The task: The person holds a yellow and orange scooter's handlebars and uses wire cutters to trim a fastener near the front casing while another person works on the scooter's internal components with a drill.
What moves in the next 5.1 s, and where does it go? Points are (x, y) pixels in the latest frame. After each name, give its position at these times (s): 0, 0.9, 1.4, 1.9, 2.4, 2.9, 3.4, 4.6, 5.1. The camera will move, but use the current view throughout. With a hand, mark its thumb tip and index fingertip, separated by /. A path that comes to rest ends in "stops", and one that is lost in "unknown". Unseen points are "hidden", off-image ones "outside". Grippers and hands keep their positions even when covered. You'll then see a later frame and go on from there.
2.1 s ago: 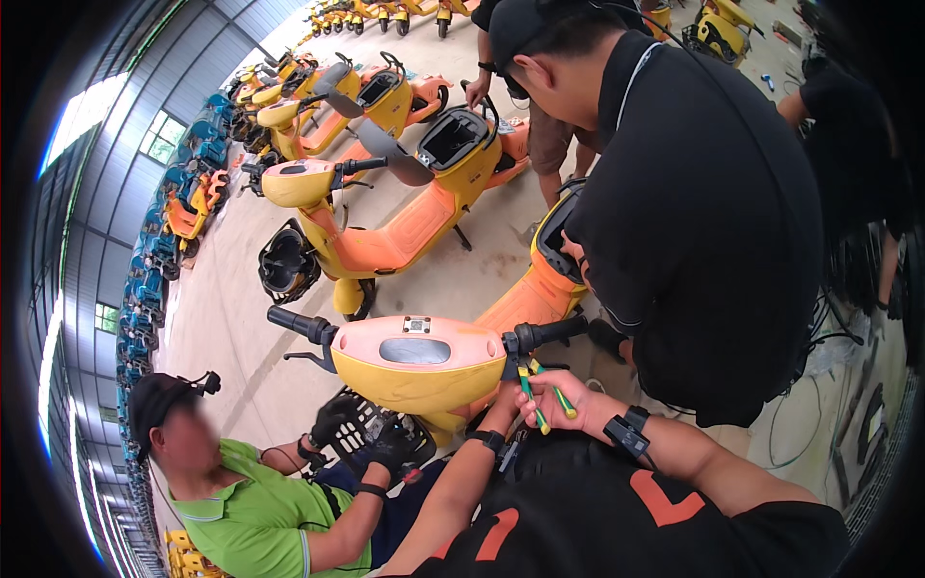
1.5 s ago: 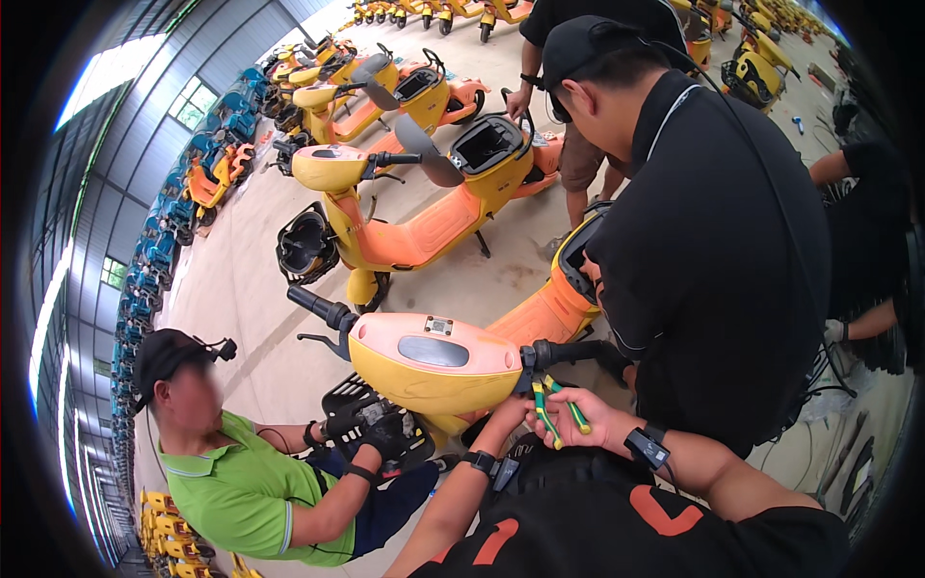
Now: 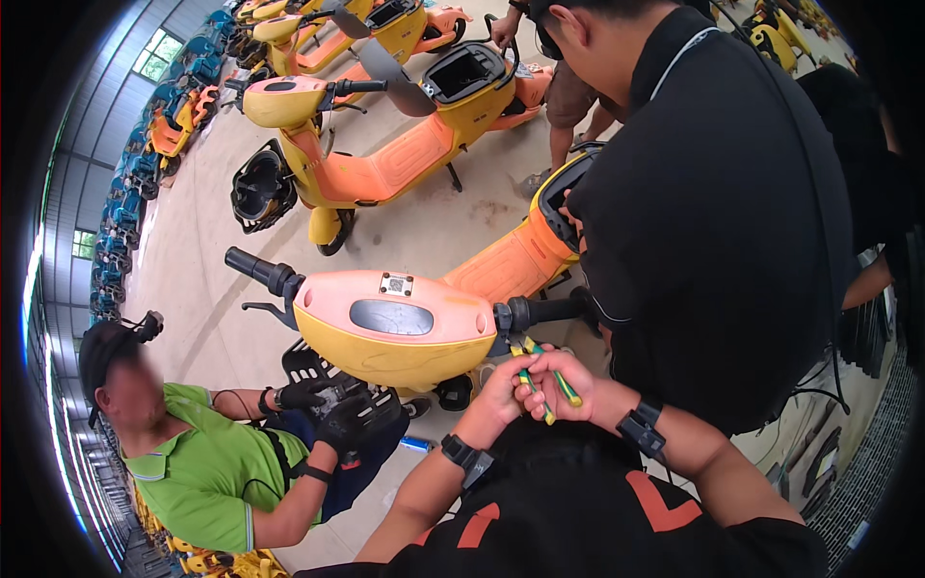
left hand: (532, 354)/(546, 353) (538, 339)/(546, 352) (537, 339)/(553, 345) (549, 332)/(561, 346) (551, 336)/(558, 347) (553, 334)/(562, 345) (529, 334)/(527, 337) (530, 333)/(533, 331) (534, 321)/(538, 332)
right hand: (533, 367)/(522, 379) (537, 369)/(515, 384) (546, 365)/(527, 383) (547, 360)/(537, 373) (552, 356)/(538, 372) (552, 354)/(539, 373) (556, 359)/(536, 373) (562, 372)/(521, 365) (560, 371)/(520, 358)

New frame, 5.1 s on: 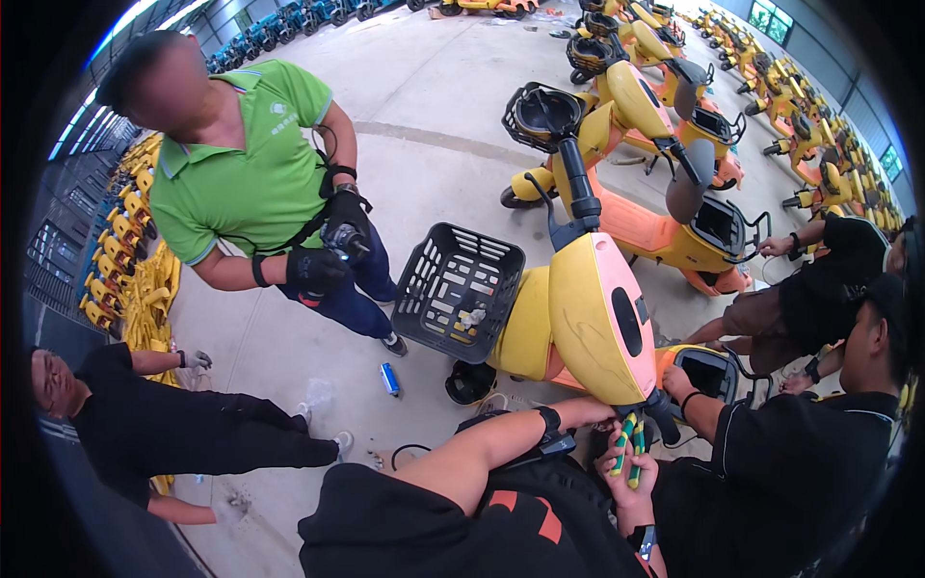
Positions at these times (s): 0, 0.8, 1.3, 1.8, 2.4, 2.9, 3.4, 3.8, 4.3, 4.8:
left hand: (625, 415)/(620, 423) (612, 424)/(611, 421) (595, 433)/(593, 437) (582, 425)/(580, 429) (593, 411)/(592, 419) (625, 420)/(621, 432) (630, 400)/(624, 416) (635, 397)/(630, 412) (618, 417)/(613, 430) (616, 432)/(612, 441)
right hand: (638, 459)/(619, 427) (637, 444)/(615, 428) (633, 448)/(616, 422) (626, 442)/(615, 415) (620, 435)/(613, 431) (620, 443)/(614, 437) (625, 441)/(620, 436) (625, 446)/(623, 448) (604, 443)/(603, 448) (606, 446)/(602, 443)

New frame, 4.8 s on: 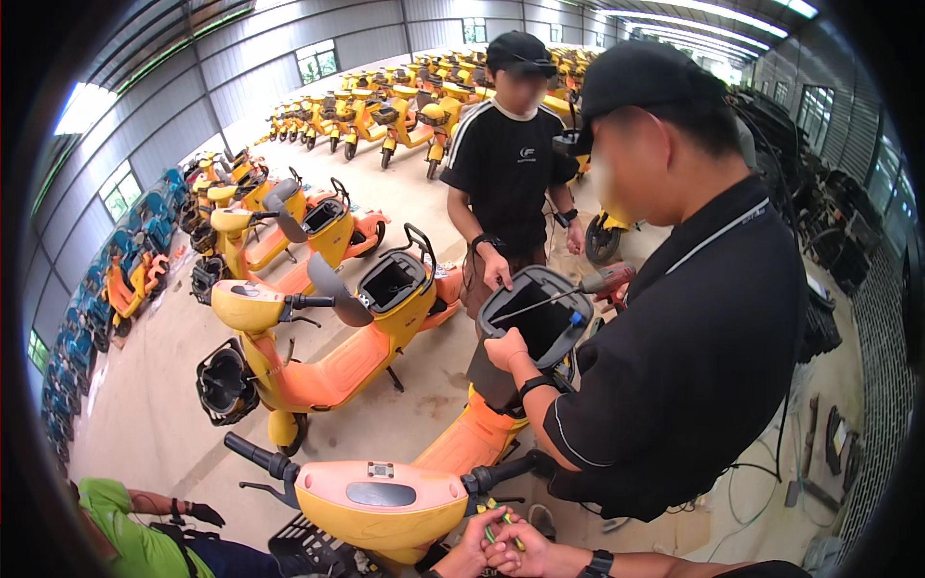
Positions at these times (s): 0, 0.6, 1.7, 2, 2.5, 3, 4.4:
left hand: (502, 509)/(510, 515) (502, 498)/(513, 500) (495, 523)/(511, 517) (481, 519)/(504, 513) (491, 519)/(502, 523) (507, 529)/(513, 526) (515, 530)/(521, 525)
right hand: (499, 539)/(494, 542) (532, 507)/(536, 529) (481, 509)/(482, 526) (478, 516)/(483, 526) (476, 518)/(471, 533) (474, 518)/(472, 532) (488, 516)/(485, 528)

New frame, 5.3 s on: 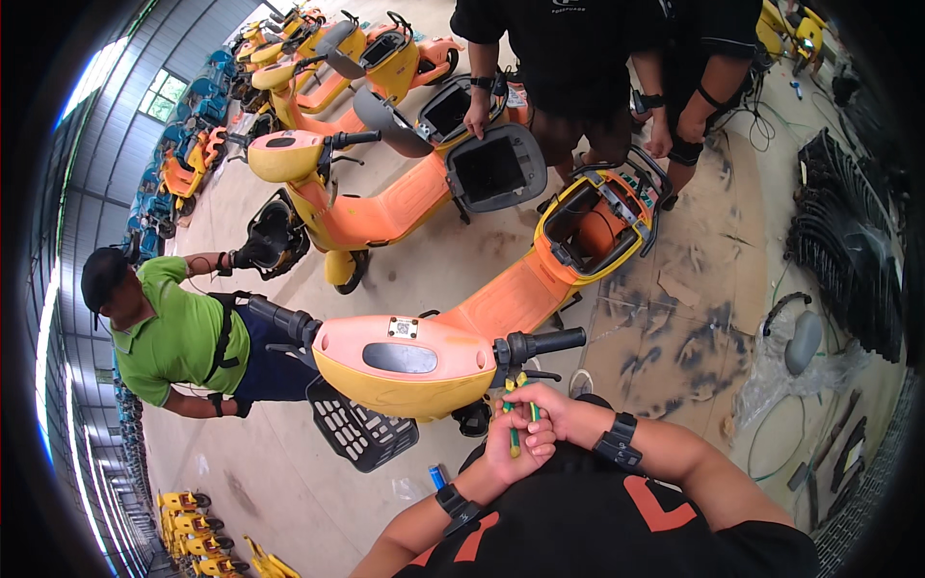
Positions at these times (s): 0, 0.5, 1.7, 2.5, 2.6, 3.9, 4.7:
green and yellow wire cutters: (522, 413) (529, 406) (535, 383) (527, 394) (527, 392) (527, 386) (527, 382)
left hand: (528, 422)/(539, 415) (545, 426)/(554, 419) (543, 381)/(544, 385) (540, 406)/(554, 403) (540, 406)/(554, 402) (539, 386)/(545, 380) (523, 367)/(541, 363)
right hand: (505, 395)/(499, 409) (519, 401)/(509, 412) (525, 371)/(541, 382) (566, 341)/(565, 331) (567, 341)/(566, 338) (577, 364)/(574, 365) (530, 412)/(509, 396)

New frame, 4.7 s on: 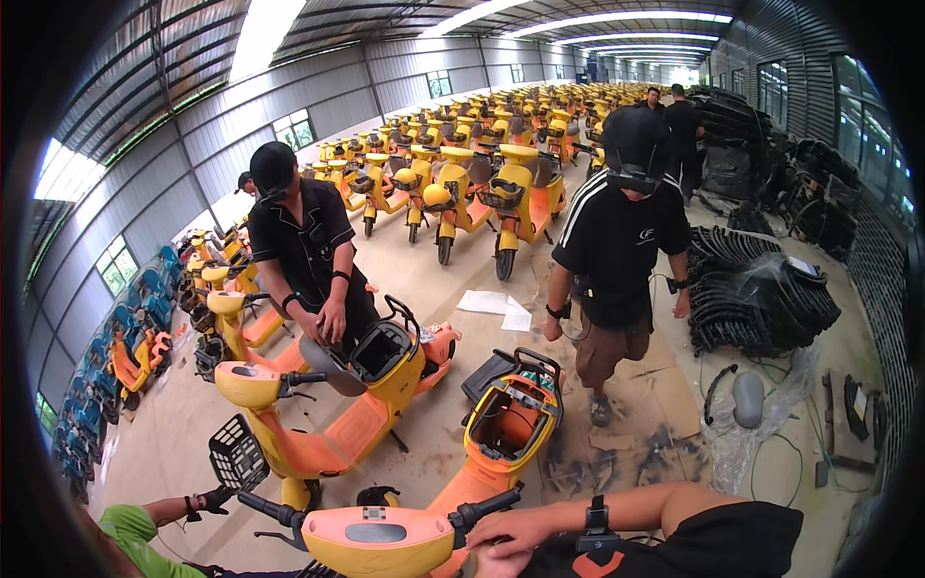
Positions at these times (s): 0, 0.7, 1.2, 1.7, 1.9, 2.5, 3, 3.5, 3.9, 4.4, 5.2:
green and yellow wire cutters: (488, 544) (489, 545) (503, 530) (501, 519) (496, 525) (503, 511) (497, 518) (503, 516) (491, 517) (476, 519) (509, 537)
left hand: (481, 534)/(494, 526) (497, 537)/(507, 527) (521, 526)/(529, 516) (536, 505)/(535, 501) (545, 511)/(535, 508) (536, 542)/(530, 542) outside (510, 572)/(506, 576) (483, 535)/(469, 529) (485, 536)/(484, 539) (492, 568)/(493, 572)
right hand: (492, 552)/(472, 547) (514, 553)/(503, 557) (516, 526)/(523, 517) (520, 537)/(531, 514) (514, 538)/(523, 517) (523, 514)/(527, 501) (518, 523)/(514, 504) (513, 521)/(504, 508) (506, 518)/(497, 510) (484, 519)/(476, 511) (522, 550)/(522, 546)

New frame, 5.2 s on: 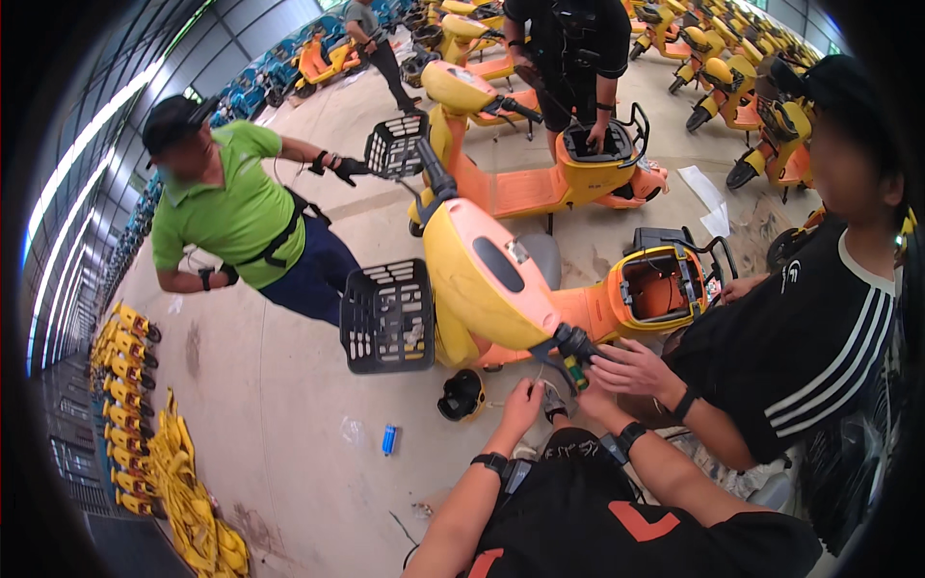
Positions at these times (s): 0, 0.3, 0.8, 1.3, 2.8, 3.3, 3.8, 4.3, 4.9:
green and yellow wire cutters: (574, 370) (573, 369) (555, 393) (551, 395) (487, 404) (478, 407) (458, 408) (447, 406) (450, 406)
thin pale wire: (545, 381) (537, 378) (527, 387) hidden (436, 371) hidden hidden hidden hidden
left hand: (542, 380)/(537, 385) (538, 383)/(535, 389) (526, 398)/(525, 402) (539, 380)/(548, 391) (437, 374)/(424, 392) (473, 359)/(475, 373) (480, 376)/(476, 385) (473, 375)/(478, 370) (477, 371)/(480, 370)
right hand: (571, 391)/(573, 388) (571, 397)/(575, 407) (573, 392)/(561, 399) (545, 420)/(541, 403) (464, 407)/(493, 404) (462, 424)/(483, 413) (431, 423)/(476, 403) (428, 426)/(468, 399) (430, 427)/(466, 398)

